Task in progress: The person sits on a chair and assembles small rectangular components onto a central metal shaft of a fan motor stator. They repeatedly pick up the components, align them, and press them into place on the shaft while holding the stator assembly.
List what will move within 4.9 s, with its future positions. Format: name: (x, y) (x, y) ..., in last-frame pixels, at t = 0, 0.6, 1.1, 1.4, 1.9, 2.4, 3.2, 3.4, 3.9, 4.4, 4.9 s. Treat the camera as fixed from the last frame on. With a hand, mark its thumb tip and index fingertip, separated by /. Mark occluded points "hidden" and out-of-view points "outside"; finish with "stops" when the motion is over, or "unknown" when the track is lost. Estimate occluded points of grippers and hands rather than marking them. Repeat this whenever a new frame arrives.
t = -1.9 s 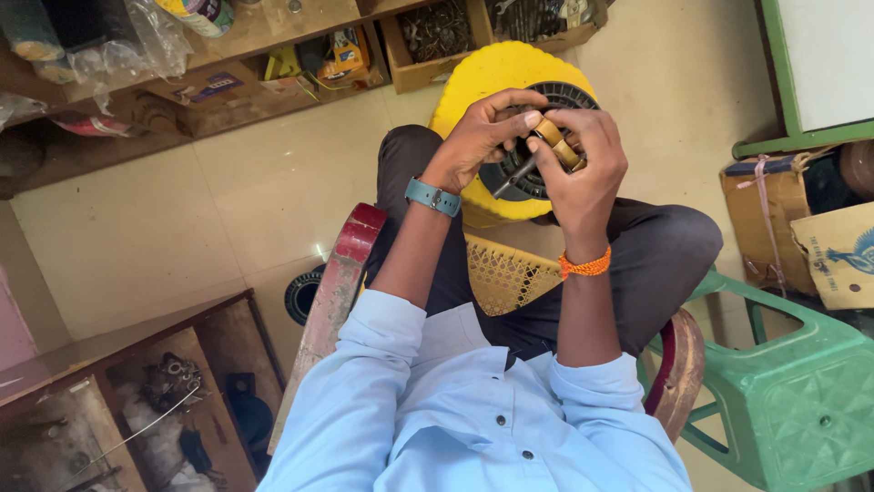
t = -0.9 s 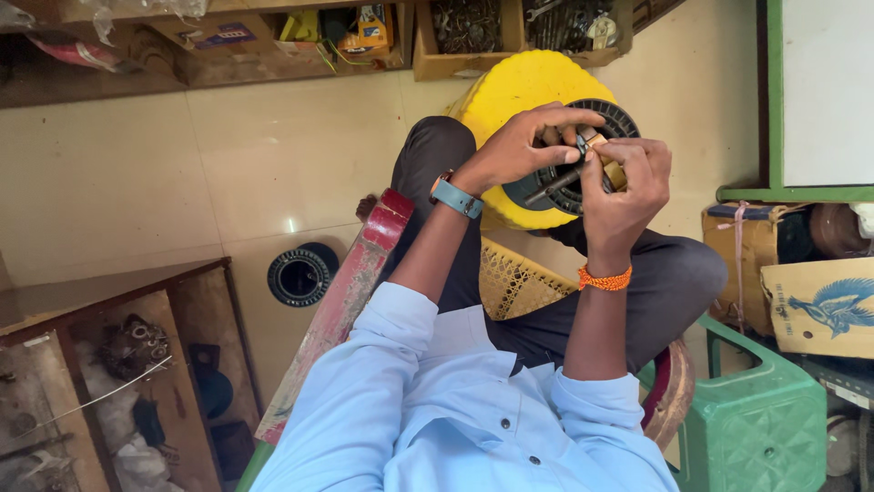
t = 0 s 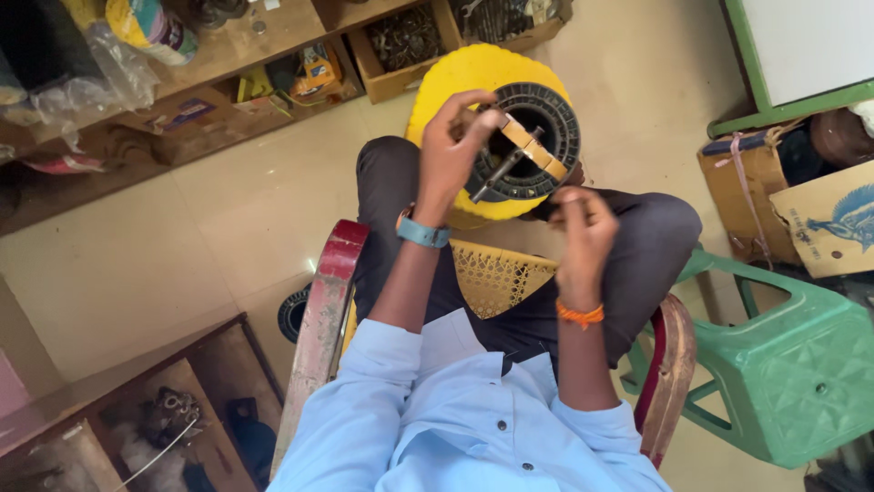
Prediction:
fan motor stator with metal shaft: (530, 146) (529, 142) (527, 138) (529, 139) (526, 141) (526, 143) (524, 141) (526, 142) (519, 136) stops
left hand: (492, 119)/(490, 106) (493, 192)/(525, 173) (523, 189)/(523, 178) (512, 162)/(512, 156) (507, 157)/(506, 153) (512, 168)/(514, 147) (530, 172)/(538, 151) (534, 169)/(543, 150) (527, 160)/(540, 133) (521, 158)/(530, 132) (509, 161)/(531, 132)
right hand: (571, 193)/(561, 191) (521, 192)/(522, 188) (550, 184)/(556, 177) (559, 128)/(564, 127) (555, 111)/(557, 114) (595, 142)/(593, 141) (569, 177)/(572, 176) (564, 178)/(568, 176) (546, 181)/(550, 181) (538, 188)/(543, 185) (507, 186)/(509, 180)

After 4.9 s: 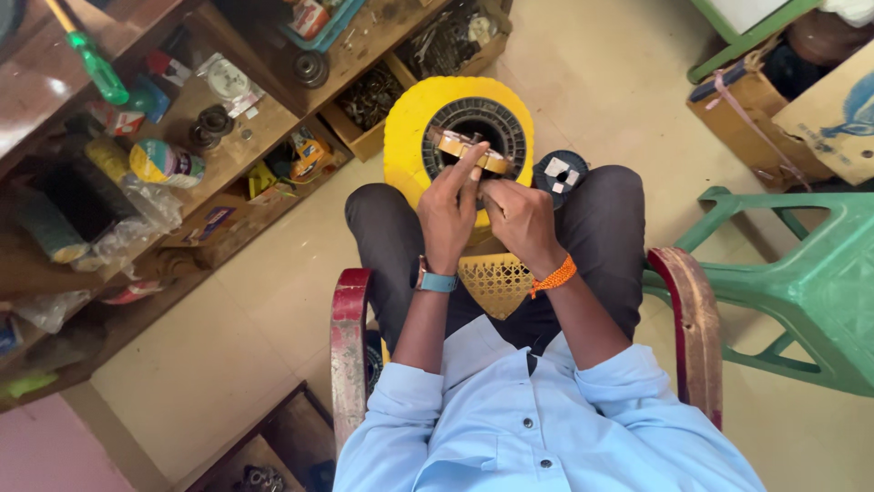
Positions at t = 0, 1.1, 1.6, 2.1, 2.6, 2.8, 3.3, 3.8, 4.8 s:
left hand: (475, 172)/(483, 142) (470, 175)/(466, 165) (468, 154)/(467, 151) (480, 169)/(481, 139) (480, 168)/(480, 134) (462, 178)/(470, 156) (465, 155)/(464, 149) (476, 151)/(470, 152) (476, 169)/(482, 129)
right hand: (484, 194)/(484, 188) (485, 167)/(485, 166) (505, 103)/(507, 103) (541, 148)/(541, 147) (475, 190)/(467, 186) (473, 199)/(471, 192) (492, 126)/(491, 126) (508, 105)/(512, 105) (481, 194)/(479, 191)

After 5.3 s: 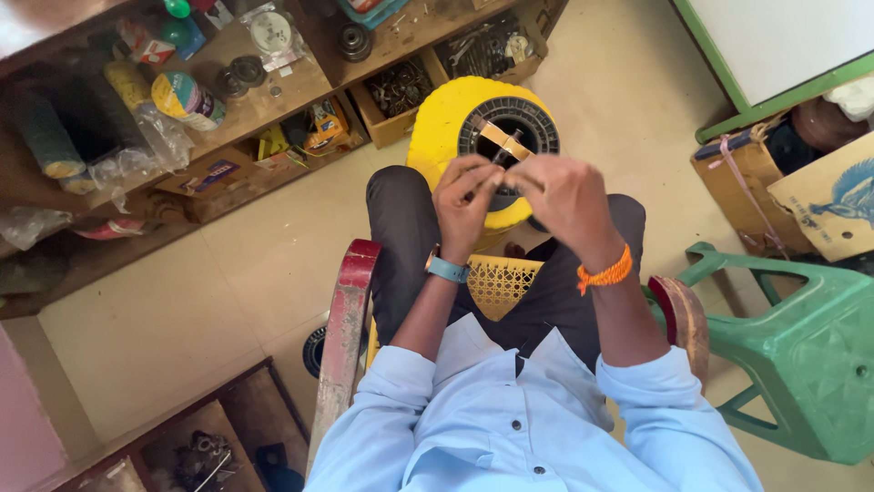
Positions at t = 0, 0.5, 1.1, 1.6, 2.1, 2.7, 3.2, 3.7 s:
left hand: (503, 174)/(501, 161) (502, 154)/(499, 154) (529, 182)/(523, 165) (521, 170)/(527, 150) (501, 190)/(518, 173) (497, 155)/(497, 152) (504, 161)/(501, 136) (500, 169)/(513, 142)
right hand: (513, 177)/(514, 173) (534, 117)/(535, 117) (560, 173)/(560, 172) (532, 180)/(535, 177) (504, 203)/(509, 198) (527, 124)/(528, 128) (558, 136)/(562, 138) (569, 158)/(570, 158)

